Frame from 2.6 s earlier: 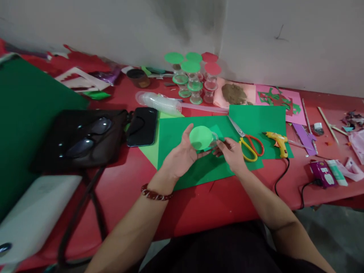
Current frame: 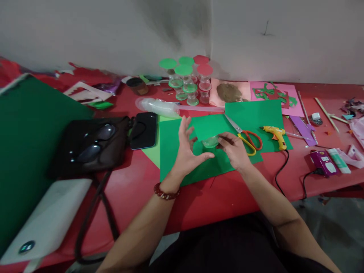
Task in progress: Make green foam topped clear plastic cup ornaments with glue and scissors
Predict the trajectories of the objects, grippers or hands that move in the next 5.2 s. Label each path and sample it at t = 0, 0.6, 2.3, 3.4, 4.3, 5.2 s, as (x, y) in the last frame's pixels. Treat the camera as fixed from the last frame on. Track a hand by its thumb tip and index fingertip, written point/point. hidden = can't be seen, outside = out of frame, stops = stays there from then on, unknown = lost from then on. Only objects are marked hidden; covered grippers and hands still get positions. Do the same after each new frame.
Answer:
clear plastic cup ornament with green foam ends: (209, 145) (191, 132) (185, 132) (206, 139) (213, 141) (176, 131)
scissors with yellow and red handles: (243, 136) (239, 131) (244, 117) (244, 121) (239, 133) (216, 148)
left hand: (215, 155)/(192, 121) (199, 137)/(189, 135) (198, 137)/(184, 124) (201, 138)/(203, 125) (200, 143)/(206, 141) (171, 126)/(171, 129)
right hand: (216, 138)/(217, 138) (235, 135)/(233, 130) (232, 129)/(239, 114) (231, 136)/(240, 116) (222, 136)/(235, 130) (209, 151)/(210, 146)

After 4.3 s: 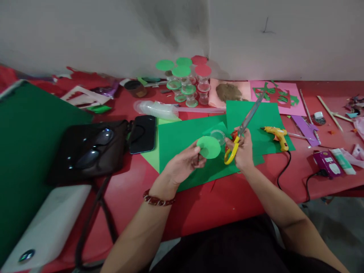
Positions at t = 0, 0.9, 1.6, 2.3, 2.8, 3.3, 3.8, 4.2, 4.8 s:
clear plastic cup ornament with green foam ends: (213, 144) (175, 134) (175, 133) (178, 133) (176, 132) (175, 131) (174, 132) (182, 135) (181, 134)
scissors with yellow and red handles: (239, 135) (218, 151) (212, 154) (212, 154) (214, 152) (215, 153) (215, 152) (216, 151) (218, 152)
left hand: (200, 147)/(206, 143) (170, 129)/(171, 132) (173, 130)/(174, 136) (177, 129)/(174, 134) unknown
right hand: (222, 139)/(235, 132) (209, 154)/(210, 149) (200, 163)/(205, 153) (199, 159)/(208, 152) (203, 158)/(209, 152) (204, 161)/(207, 153) (204, 161)/(209, 154) (205, 157)/(211, 152) (207, 153)/(211, 156)

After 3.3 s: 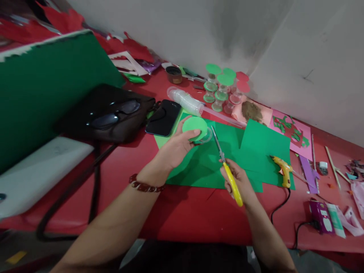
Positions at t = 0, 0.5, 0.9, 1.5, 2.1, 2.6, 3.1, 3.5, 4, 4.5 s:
clear plastic cup ornament with green foam ends: (199, 131) (199, 132) (205, 138) (204, 137) (203, 135) (200, 132) (203, 135) (208, 140) (206, 140) (204, 137)
left hand: (199, 129)/(193, 118) (199, 130)/(190, 114) (205, 138)/(199, 120) (204, 137)/(196, 117) (201, 135)/(189, 115) (197, 130)/(184, 114) (200, 133)/(194, 123) (206, 138)/(200, 123) (205, 139)/(198, 118) (201, 135)/(195, 119)
right hand: (215, 170)/(216, 163) (216, 170)/(219, 164) (222, 169)/(222, 164) (222, 164)/(219, 167) (218, 167)/(220, 167) (216, 169)/(218, 168) (222, 166)/(221, 166) (225, 165)/(223, 166) (222, 165)/(223, 167) (219, 168)/(222, 168)

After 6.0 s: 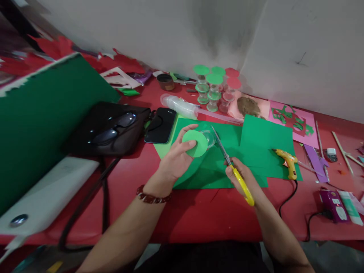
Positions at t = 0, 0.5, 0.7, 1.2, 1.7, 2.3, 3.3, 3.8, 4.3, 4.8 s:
clear plastic cup ornament with green foam ends: (200, 141) (199, 139) (198, 139) (200, 141) (203, 143) (198, 145) (197, 150) (193, 138) (206, 147) (220, 143)
scissors with yellow and red handles: (231, 166) (231, 167) (231, 167) (231, 166) (232, 165) (232, 168) (234, 169) (239, 162) (237, 160) (245, 164)
left hand: (196, 142)/(196, 127) (193, 138)/(192, 124) (192, 136)/(191, 124) (195, 137)/(192, 127) (199, 141)/(195, 128) (195, 143)/(192, 124) (196, 152)/(192, 122) (189, 131)/(189, 126) (209, 140)/(201, 133) (198, 130)/(207, 133)
right hand: (221, 166)/(224, 167) (220, 167)/(223, 168) (217, 168)/(223, 169) (223, 169)/(224, 168) (224, 168)/(225, 168) (223, 170)/(227, 171) (226, 173)/(228, 171) (231, 162)/(235, 160) (220, 162)/(226, 136) (220, 144)/(226, 129)

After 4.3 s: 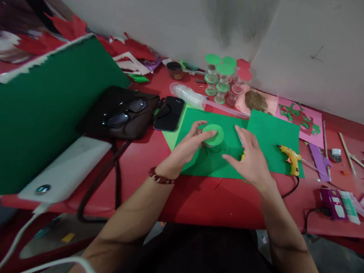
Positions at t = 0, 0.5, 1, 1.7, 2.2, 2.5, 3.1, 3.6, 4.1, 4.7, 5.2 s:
clear plastic cup ornament with green foam ends: (213, 138) (226, 135) (229, 136) (225, 133) (222, 131) (224, 130) (232, 126) (233, 128) (228, 136) (227, 137) (220, 136)
scissors with yellow and red handles: (243, 151) (249, 156) stops
left hand: (216, 131)/(208, 124) (206, 120)/(213, 125) (218, 138)/(221, 134) (219, 137)/(213, 139) (216, 136)/(209, 141) (217, 135)/(207, 142) (215, 133)/(212, 142) (220, 132)/(219, 141) (214, 130)/(225, 133) (227, 149)/(226, 141) (217, 134)/(217, 136)
right hand: (225, 153)/(232, 128) (227, 136)/(233, 121) (224, 140)/(232, 120) (229, 137)/(232, 139) (226, 136)/(227, 141) (224, 136)/(227, 142) (231, 133)/(235, 138) (231, 134)/(235, 138) (227, 141)/(232, 144) (229, 139)/(234, 145) (233, 132)/(230, 135)

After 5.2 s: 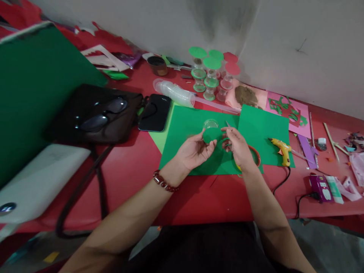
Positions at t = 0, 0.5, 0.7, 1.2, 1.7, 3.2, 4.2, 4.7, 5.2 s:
clear plastic cup ornament with green foam ends: (212, 133) (225, 135) (223, 138) (211, 137) (205, 129) (218, 138) (214, 139) (217, 139) (219, 141)
left hand: (209, 131)/(209, 133) (213, 133)/(211, 140) (221, 147)/(217, 129) (221, 141)/(208, 138) (214, 136)/(206, 131) unknown
right hand: (225, 128)/(222, 132) (235, 127)/(235, 128) (236, 128)/(237, 130) (239, 123)/(231, 126) (230, 128)/(227, 134) (222, 136)/(227, 140) (226, 133)/(222, 134) (230, 131)/(225, 134) (234, 130)/(229, 135)

